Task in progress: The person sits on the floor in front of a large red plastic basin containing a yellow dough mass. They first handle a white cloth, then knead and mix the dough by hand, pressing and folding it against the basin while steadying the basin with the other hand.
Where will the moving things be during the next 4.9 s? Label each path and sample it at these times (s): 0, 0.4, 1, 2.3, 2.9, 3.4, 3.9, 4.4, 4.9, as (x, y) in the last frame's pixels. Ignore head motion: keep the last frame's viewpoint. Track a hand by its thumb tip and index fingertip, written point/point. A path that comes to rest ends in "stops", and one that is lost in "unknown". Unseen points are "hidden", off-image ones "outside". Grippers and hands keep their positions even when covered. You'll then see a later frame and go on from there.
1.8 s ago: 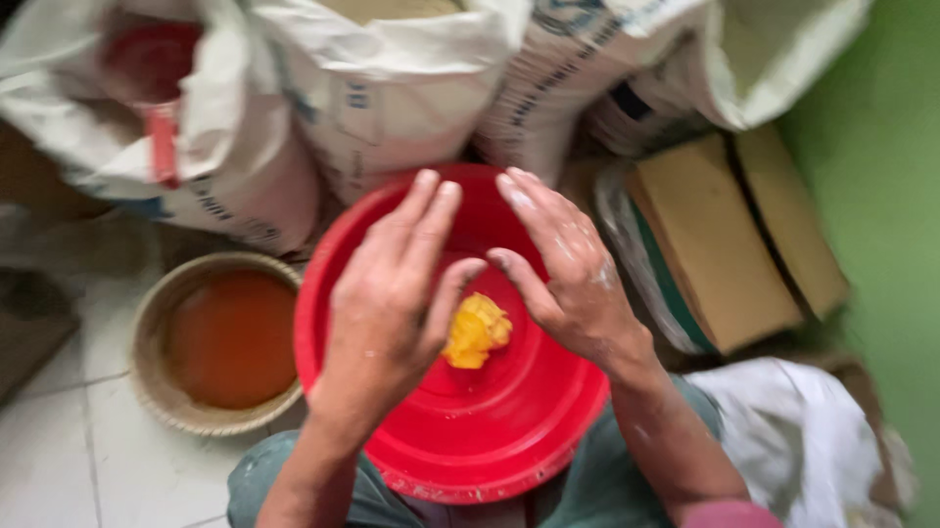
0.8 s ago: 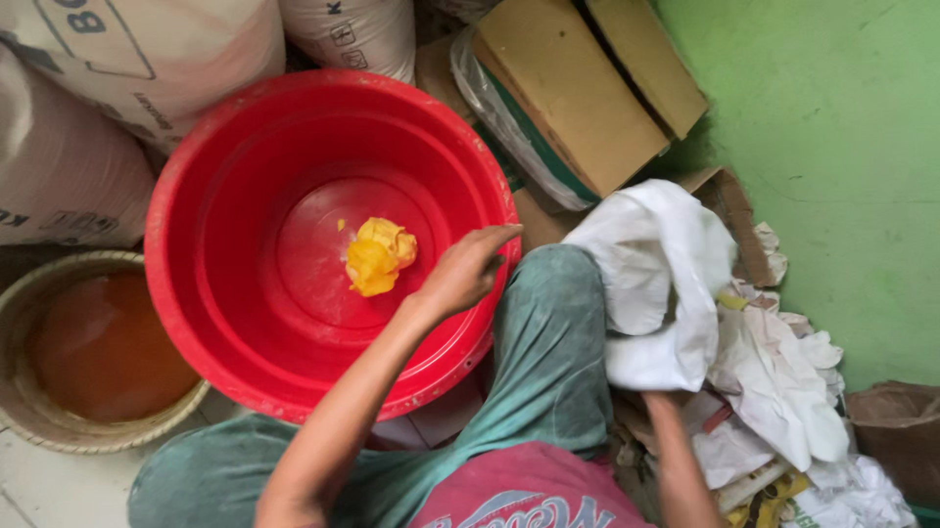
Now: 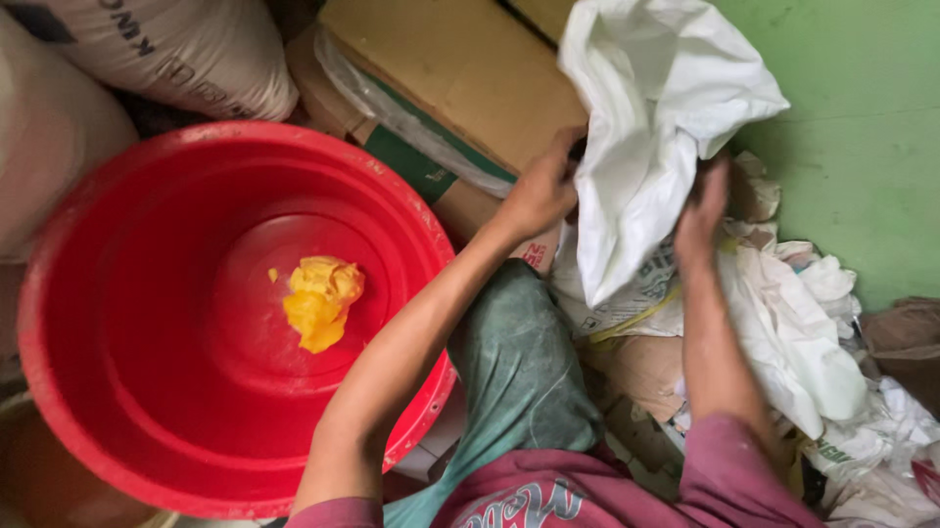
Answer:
white plastic sack with blue print: (654, 132) (670, 143) (830, 101) (786, 238) (766, 253) (761, 284) (759, 269) (762, 247) (777, 229)
yellow plastic tie string: (632, 323) (632, 323) (632, 323) hidden hidden (621, 319) (454, 200) (624, 313) (652, 242)
left hand: (594, 175)/(588, 113) (682, 225)/(710, 171) (771, 161)/(726, 93) (690, 243)/(700, 197) (672, 267)/(695, 250) (660, 289)/(715, 248) (661, 251)/(674, 196) (650, 228)/(647, 223) (640, 191)/(647, 189)
right hand: (685, 166)/(707, 129) (637, 171)/(674, 148) (798, 215)/(810, 173) (661, 243)/(681, 235) (657, 239)/(672, 231) (681, 242)/(692, 231) (725, 201)/(734, 184) (623, 334)/(624, 326) (650, 261)/(614, 248)

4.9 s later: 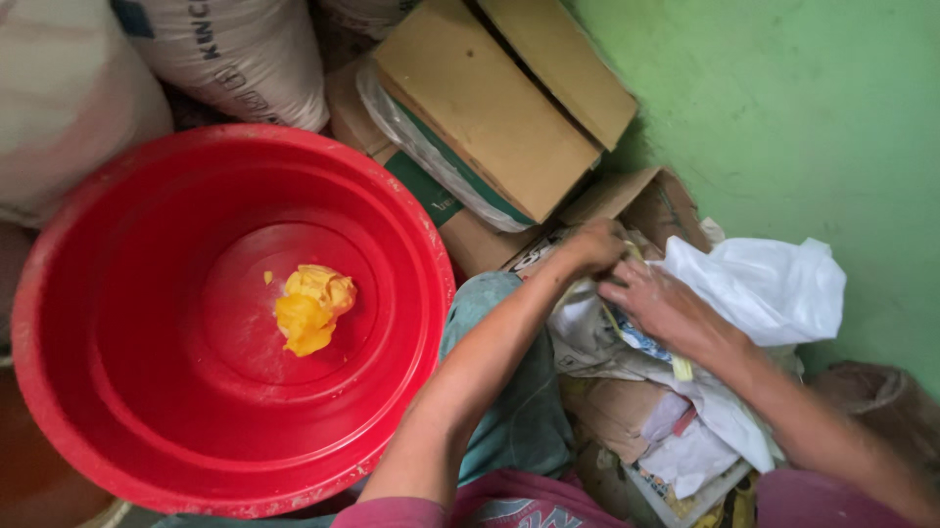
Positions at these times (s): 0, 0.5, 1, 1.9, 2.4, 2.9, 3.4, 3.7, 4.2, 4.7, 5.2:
white plastic sack with blue print: (734, 293) (690, 354) (701, 277) (667, 244) (673, 314) (667, 331) (670, 330) (662, 333) (663, 330) (676, 325) (611, 257)
yellow plastic tie string: (639, 271) (703, 303) (596, 326) (619, 299) (615, 246) (577, 217) (586, 231) (598, 274) (568, 256) (646, 272) (619, 255)
left hand: (621, 246)/(627, 246) (616, 342)/(665, 258) (635, 252)/(635, 239) (622, 268)/(615, 250) (628, 279)/(628, 276) (597, 267)/(590, 266) (616, 283)/(578, 259) (617, 288)/(606, 276) (621, 284)/(617, 274) (614, 302)/(630, 298) (539, 428)/(548, 359)
right hand: (628, 304)/(597, 290) (639, 268)/(623, 264) (656, 263)/(648, 258) (634, 304)/(621, 299) (634, 196)/(614, 207) (621, 298)/(603, 266) (618, 298)/(610, 284) (625, 301)/(623, 286) (640, 286)/(638, 278) (662, 268)/(643, 255) (608, 254)/(604, 229)

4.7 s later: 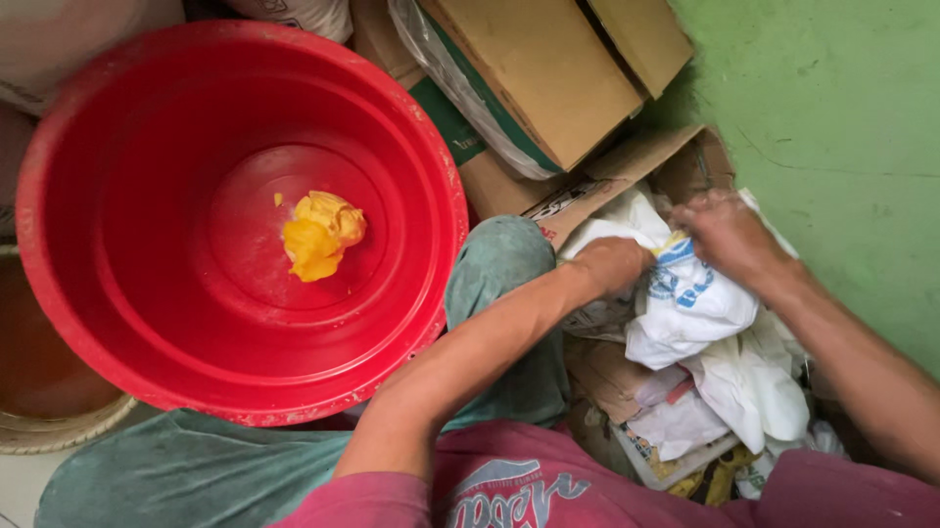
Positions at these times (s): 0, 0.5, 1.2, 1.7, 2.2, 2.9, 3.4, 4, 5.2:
white plastic sack with blue print: (690, 301) (635, 223) stops
yellow plastic tie string: (668, 243) (642, 223) stops
yellow dough mass: (322, 233) (322, 233) (322, 233) (322, 233) (322, 233) (322, 233) (322, 233) (297, 219) (296, 228)
left hand: (630, 270)/(647, 268) (541, 383)/(560, 315) (365, 461)/(362, 450) (388, 451)/(385, 440) (376, 451)/(372, 434) (276, 490)/(270, 470) outside/(93, 517) outside (56, 421)/(52, 421)
right hand: (688, 240)/(670, 224) (637, 216)/(637, 188) (465, 107)/(466, 116) (433, 110)/(438, 115) (437, 111)/(433, 96) (345, 101)/(333, 58) (316, 139)/(295, 100) (328, 228)/(298, 170) (312, 217)/(288, 169)

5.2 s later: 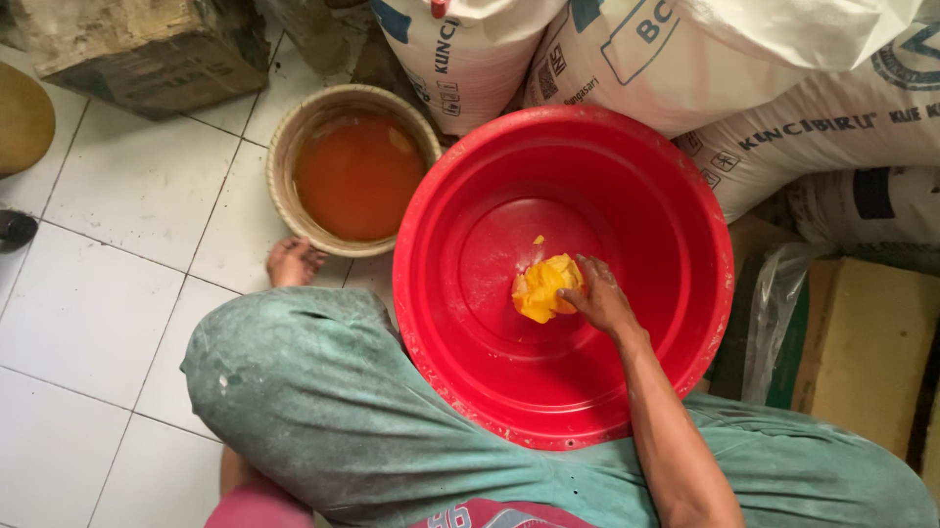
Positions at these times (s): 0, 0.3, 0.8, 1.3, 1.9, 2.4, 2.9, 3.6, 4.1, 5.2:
large red plastic basin: (562, 276) (562, 276) (562, 276) (562, 276) (562, 276) (563, 262) (566, 260) stops
yellow dough mass: (546, 287) (546, 287) (545, 283) (550, 285) (543, 274) (552, 259) (545, 243) (539, 229) (545, 230) (541, 249)
left hand: (308, 225)/(305, 222) (272, 208)/(271, 202) (242, 163)/(228, 142) (452, 272)/(484, 203) (459, 211)/(458, 144) (497, 156)/(483, 133) (506, 152)/(492, 118) (504, 151)/(494, 120) (503, 152)/(490, 124) (501, 150)/(487, 129)
right hand: (559, 293)/(579, 254) (559, 295)/(577, 256) (561, 291)/(570, 260) (524, 303)/(566, 260) (543, 288)/(536, 254) (505, 292)/(527, 237) (513, 260)/(519, 229) (505, 226)/(535, 188) (504, 232)/(505, 202) (526, 234)/(524, 200)

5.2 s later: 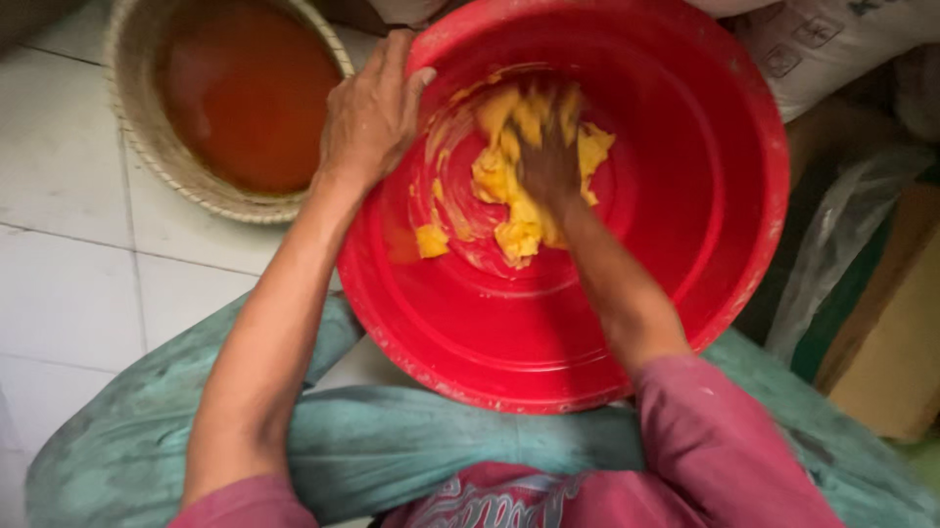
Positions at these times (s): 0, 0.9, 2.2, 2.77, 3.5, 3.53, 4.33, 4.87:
large red plastic basin: (561, 198) (554, 200) (576, 183) (562, 191) stops
yellow dough mass: (526, 169) (512, 166) (533, 162) (532, 155) (545, 193) (550, 191) (519, 177) (521, 175)
left hand: (439, 57)/(412, 15) (416, 79)/(402, 45) (431, 77)/(419, 75) (436, 68)/(419, 18) (440, 61)/(422, 4) (440, 64)/(423, 21) (427, 78)/(405, 59) unknown
right hand: (506, 144)/(500, 96) (544, 184)/(544, 141) (459, 177)/(497, 124) (574, 154)/(596, 109) (497, 275)/(492, 261) (512, 265)/(510, 247) (544, 169)/(557, 118) (531, 159)/(573, 111)

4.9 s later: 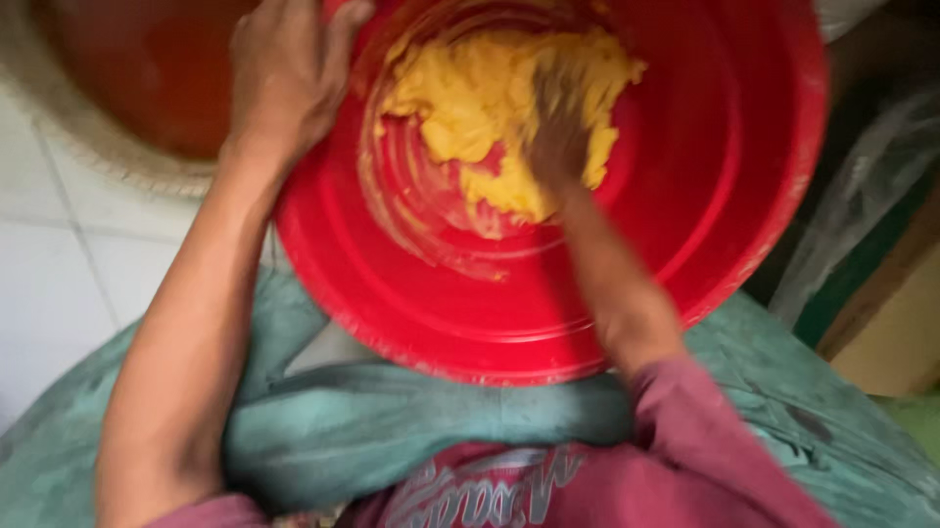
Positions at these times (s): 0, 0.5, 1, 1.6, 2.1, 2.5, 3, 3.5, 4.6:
yellow dough mass: (507, 114) (525, 119) (540, 99) (496, 99) (526, 142) (524, 145) (517, 139) (505, 120) (507, 117)
right hand: (518, 93)/(567, 31) (456, 95)/(512, 31) (401, 100)/(445, 74) (493, 14)/(514, 12) (483, 203)/(475, 191) (499, 54)/(510, 34) (471, 57)/(494, 8) (382, 103)/(409, 55) (442, 145)/(464, 88)

